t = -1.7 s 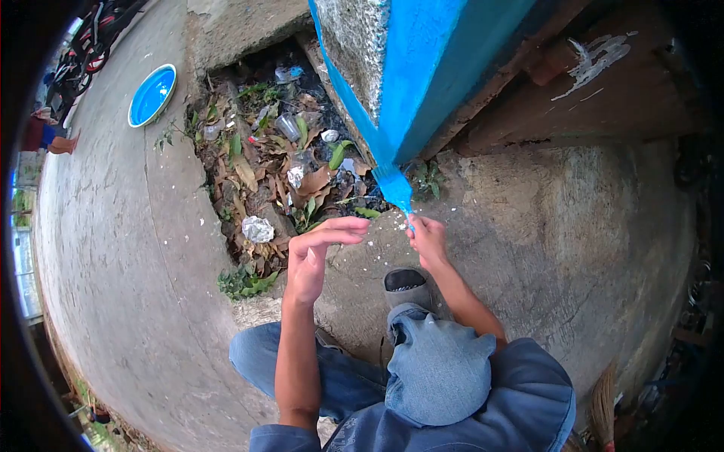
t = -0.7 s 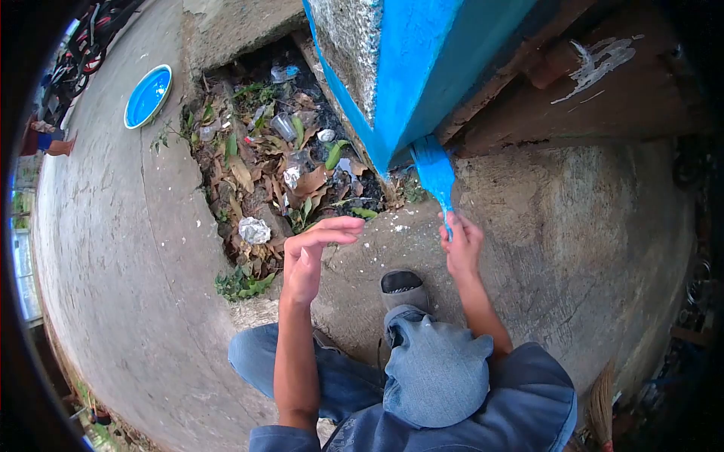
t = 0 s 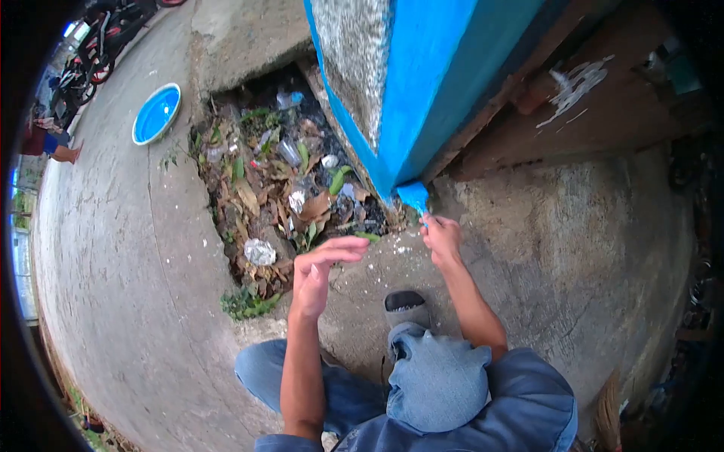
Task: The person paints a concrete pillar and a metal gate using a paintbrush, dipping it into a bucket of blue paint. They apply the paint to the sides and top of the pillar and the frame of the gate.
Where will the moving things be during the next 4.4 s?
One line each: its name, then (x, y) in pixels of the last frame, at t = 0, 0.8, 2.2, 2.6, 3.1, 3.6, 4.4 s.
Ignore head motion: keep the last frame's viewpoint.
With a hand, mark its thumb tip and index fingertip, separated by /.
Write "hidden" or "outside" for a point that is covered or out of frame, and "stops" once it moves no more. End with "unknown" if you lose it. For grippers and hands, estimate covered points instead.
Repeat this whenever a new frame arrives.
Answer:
blue paintbrush: (417, 201) (528, 165) (432, 222) (569, 118) hidden hidden hidden
left hand: (316, 272)/(360, 259) (290, 270)/(343, 260) (279, 281)/(338, 271) (161, 368)/(291, 352) unknown
right hand: (425, 213)/(419, 220) (542, 229)/(520, 219) (443, 242)/(435, 251) (596, 180)/(579, 203) unknown

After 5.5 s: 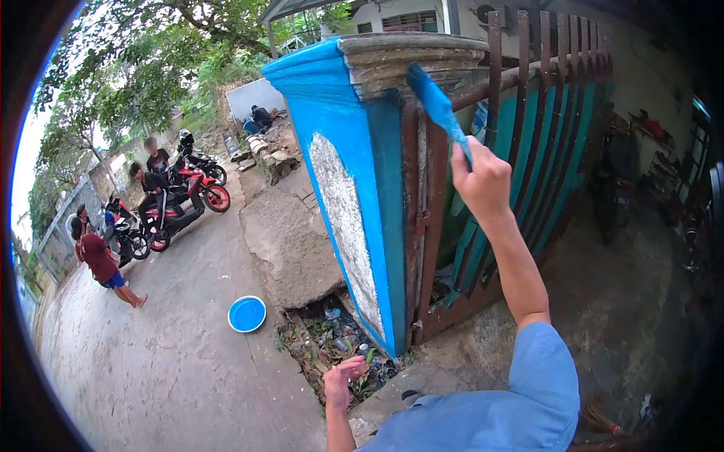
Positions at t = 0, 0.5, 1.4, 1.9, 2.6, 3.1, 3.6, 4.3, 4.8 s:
blue paintbrush: (441, 111) (407, 158) (335, 330) (249, 335) (188, 303) (224, 298) (249, 310) stops
left hand: (334, 366)/(359, 365) (338, 359)/(363, 358) (294, 375)/(319, 369) (212, 406)/(232, 401) (157, 340)/(168, 339) (183, 298)/(190, 303) (219, 301)/(227, 306) stops
right hand: (457, 147)/(466, 140) (439, 188)/(443, 180) (354, 340)/(360, 347) (258, 345)/(261, 351) (193, 305)/(198, 307) (224, 299)/(228, 300) (250, 311)/(252, 312) stops

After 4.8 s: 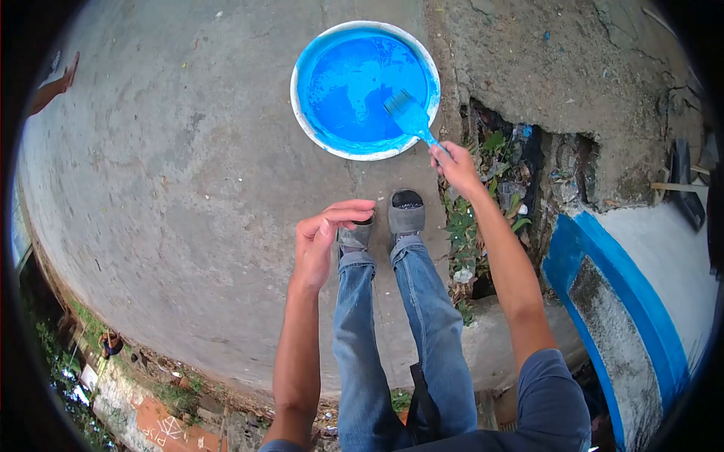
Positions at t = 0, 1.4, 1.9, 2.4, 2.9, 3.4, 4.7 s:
blue paintbrush: (416, 123) (436, 128) (488, 173) hidden outside outside hidden
left hand: (323, 220)/(365, 219) (287, 302)/(343, 282) (212, 413)/(285, 380) unknown
right hand: (433, 150)/(432, 158) (445, 160)/(440, 182) (504, 228)/(480, 251) unknown

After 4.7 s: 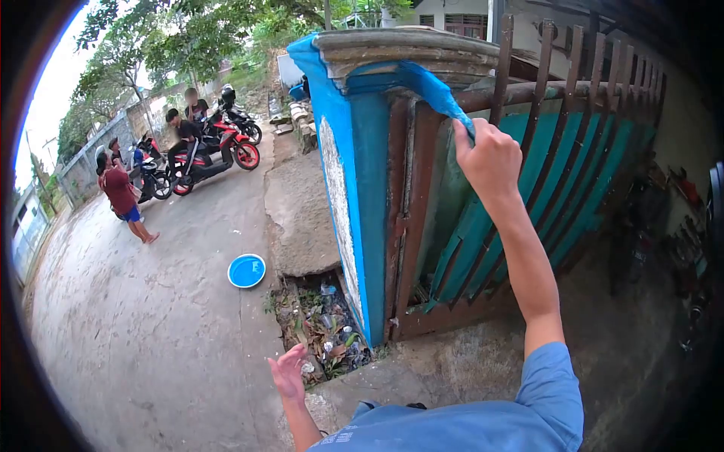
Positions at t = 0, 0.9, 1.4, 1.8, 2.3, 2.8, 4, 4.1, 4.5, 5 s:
blue paintbrush: (438, 95) (379, 108) (469, 87) (408, 82) (362, 72) (434, 70) (361, 66) (331, 72) (419, 64) (342, 79)
left hand: (265, 360)/(295, 353) (247, 346)/(274, 345) (252, 353)/(280, 351) (255, 348)/(286, 346) (308, 333)/(343, 332) (296, 340)/(328, 339) (301, 349)/(331, 347) (302, 351)/(331, 350) (293, 351)/(326, 352) (300, 349)/(334, 351)
right hand: (460, 123)/(474, 134) (399, 151)/(414, 150) (479, 117)/(488, 127) (414, 116)/(428, 125) (387, 109)/(401, 112) (445, 103)/(456, 114) (398, 88)/(416, 98) (366, 97)/(388, 109) (446, 80)/(462, 85) (369, 110)/(385, 115)

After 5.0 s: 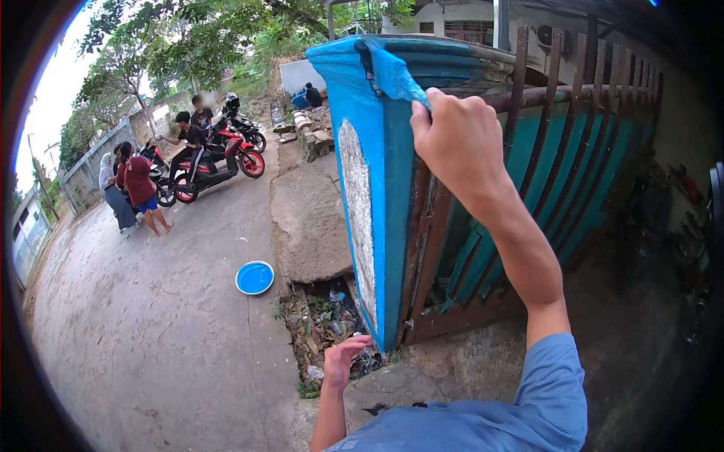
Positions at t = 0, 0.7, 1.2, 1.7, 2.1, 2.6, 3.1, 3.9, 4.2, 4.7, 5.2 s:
blue paintbrush: (395, 78) (481, 92) (382, 127) (471, 97) (426, 110) (488, 98) (441, 105) (514, 83) (463, 99) (456, 108) (494, 92)
left hand: (332, 347)/(365, 348) (329, 349)/(361, 350) (328, 353)/(359, 354) (318, 357)/(347, 355) (325, 356)/(351, 355) (328, 353)/(357, 353) (329, 353)/(359, 353) (334, 336)/(368, 340) (350, 336)/(379, 337) (354, 332)/(385, 340) (341, 338)/(372, 341)
right hand: (421, 107)/(432, 113) (497, 126)/(506, 132) (403, 157)/(414, 153) (505, 132)/(505, 113) (463, 133)/(463, 125) (514, 116)/(517, 113) (469, 129)/(473, 123) (535, 111)/(543, 109) (473, 128)/(479, 132) (475, 136)/(480, 137) (509, 105)/(514, 107)

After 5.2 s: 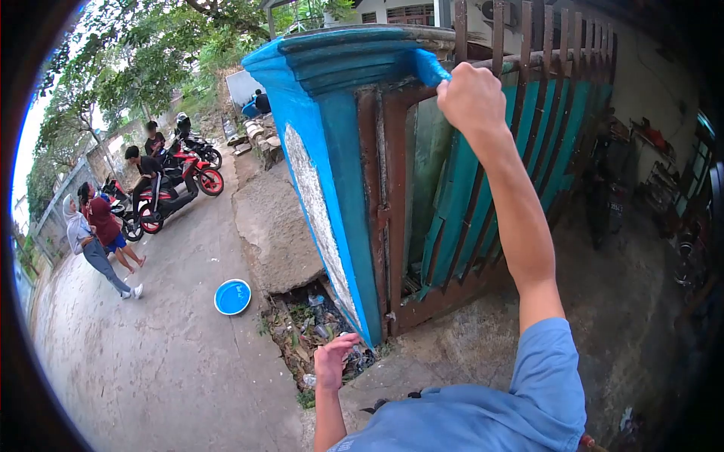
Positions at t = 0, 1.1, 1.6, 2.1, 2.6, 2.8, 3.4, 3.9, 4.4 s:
blue paintbrush: (433, 71) (426, 66) (387, 65) (372, 57) (450, 53) (388, 63) (454, 55) (447, 53) (455, 106)
left hand: (320, 348)/(351, 345) (307, 352)/(341, 352) (307, 357)/(338, 353) (317, 353)/(351, 352) stops
right hand: (450, 83)/(457, 84) (454, 97)/(458, 87) (416, 98)/(417, 78) (425, 85)/(409, 59) (479, 81)/(479, 66) (428, 97)/(417, 72) (481, 78)/(472, 59) (434, 86)/(428, 84) (480, 143)/(480, 135)

